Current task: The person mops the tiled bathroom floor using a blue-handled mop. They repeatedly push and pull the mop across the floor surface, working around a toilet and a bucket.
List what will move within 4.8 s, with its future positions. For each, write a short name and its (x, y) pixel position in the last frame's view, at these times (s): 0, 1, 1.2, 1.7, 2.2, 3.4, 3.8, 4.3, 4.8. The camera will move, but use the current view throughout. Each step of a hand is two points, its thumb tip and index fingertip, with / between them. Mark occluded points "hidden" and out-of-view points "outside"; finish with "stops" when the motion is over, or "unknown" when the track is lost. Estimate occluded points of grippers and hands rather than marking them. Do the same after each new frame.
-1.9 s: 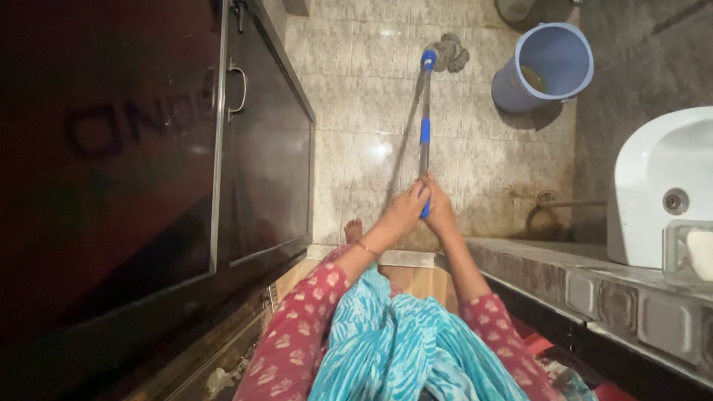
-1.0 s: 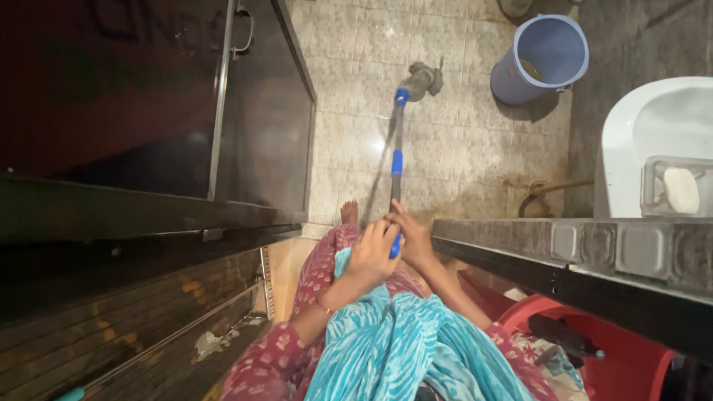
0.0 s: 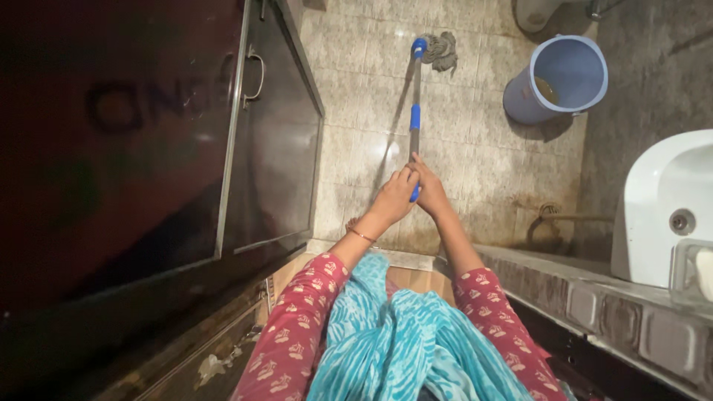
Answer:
blue-handled string mop: (416, 116) (422, 184) (420, 166) (431, 118) (418, 156) (428, 121) (427, 138) (415, 194) (417, 157)
left hand: (418, 191)/(416, 178) (419, 270)/(414, 257) (415, 249)/(411, 236) (423, 192)/(423, 175) (411, 235)/(408, 223) (421, 194)/(416, 183) (421, 209)/(416, 198) (410, 278)/(407, 263) (406, 238)/(403, 223)
right hand: (408, 183)/(408, 167) (406, 250)/(405, 231) (404, 234)/(404, 215) (413, 182)/(414, 168) (403, 224)/(400, 205) (413, 183)/(413, 167) (409, 199)/(409, 183) (399, 263)/(400, 243) (394, 227)/(395, 211)

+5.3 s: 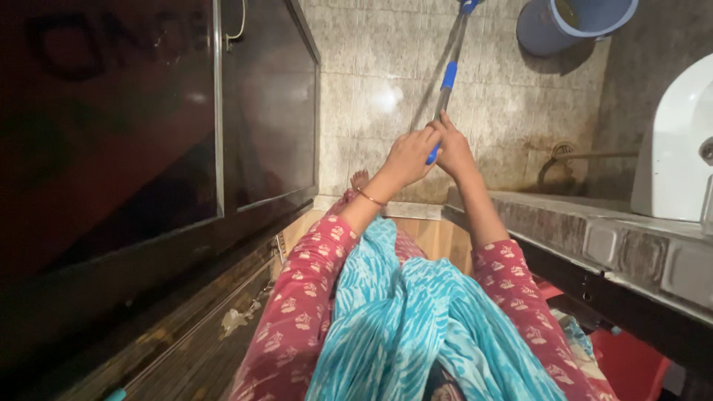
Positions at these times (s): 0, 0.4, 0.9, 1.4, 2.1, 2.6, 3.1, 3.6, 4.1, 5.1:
blue-handled string mop: (450, 75) (439, 116) (433, 166) (447, 107) (430, 115) (383, 157) (393, 74) (397, 81) (411, 152) (438, 60)
left hand: (440, 154)/(437, 139) (434, 202)/(430, 188) (430, 262)/(424, 246) (441, 197)/(439, 183) (424, 200)/(420, 183) (389, 256)/(383, 244) (407, 162)/(404, 149) (406, 173)/(401, 159) (411, 251)/(408, 237) (441, 130)/(433, 116)
right hand: (428, 142)/(428, 127) (424, 189)/(421, 168) (411, 236)/(411, 216) (426, 182)/(427, 166) (410, 184)/(410, 167) (374, 231)/(372, 221) (396, 148)/(392, 133) (397, 162)/(392, 145) (400, 223)/(395, 206) (422, 120)/(427, 99)

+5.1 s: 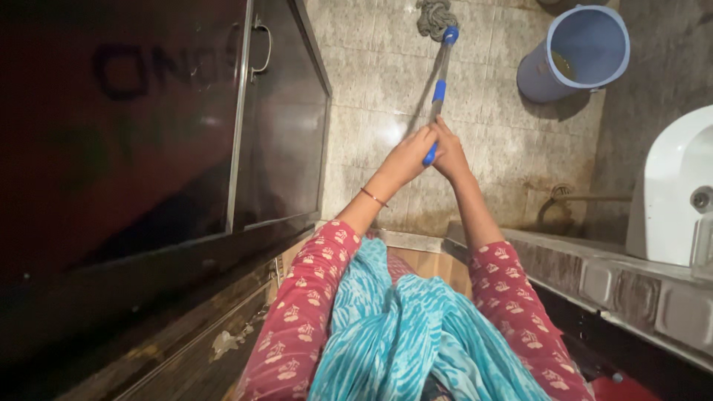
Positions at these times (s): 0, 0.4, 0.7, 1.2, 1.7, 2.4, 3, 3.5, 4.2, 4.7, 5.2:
blue-handled string mop: (440, 90) (422, 131) (411, 175) (417, 141) (430, 131) (416, 172) (436, 111) (440, 152) (439, 151) (467, 83) (440, 142)
left hand: (442, 152)/(434, 140) (422, 207)/(416, 197) (412, 263)/(410, 247) (417, 222)/(416, 205) (430, 208)/(428, 195) (416, 258)/(417, 245) (443, 179)/(438, 167) (431, 233)/(430, 220) (430, 239)/(431, 224) (462, 155)/(461, 142) (446, 229)/(443, 217)
right hand: (424, 145)/(429, 126) (412, 195)/(408, 176) (399, 242)/(397, 229) (405, 202)/(405, 191) (417, 190)/(416, 174) (405, 238)/(403, 229) (429, 170)/(430, 154) (422, 218)/(421, 200) (420, 221)/(419, 207) (447, 143)/(450, 127) (442, 181)/(445, 170)

